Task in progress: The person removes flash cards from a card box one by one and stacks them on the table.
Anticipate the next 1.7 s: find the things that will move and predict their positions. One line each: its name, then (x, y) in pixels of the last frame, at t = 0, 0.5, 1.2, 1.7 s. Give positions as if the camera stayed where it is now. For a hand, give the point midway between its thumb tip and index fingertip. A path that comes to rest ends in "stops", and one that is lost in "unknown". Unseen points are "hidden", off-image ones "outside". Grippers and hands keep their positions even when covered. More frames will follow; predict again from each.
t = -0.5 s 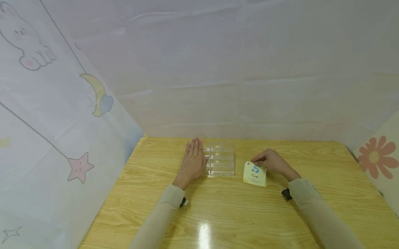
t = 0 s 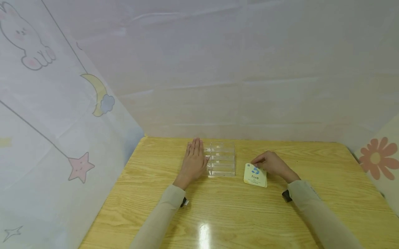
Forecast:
right hand: (258, 165) (259, 164) (263, 162) (269, 156)

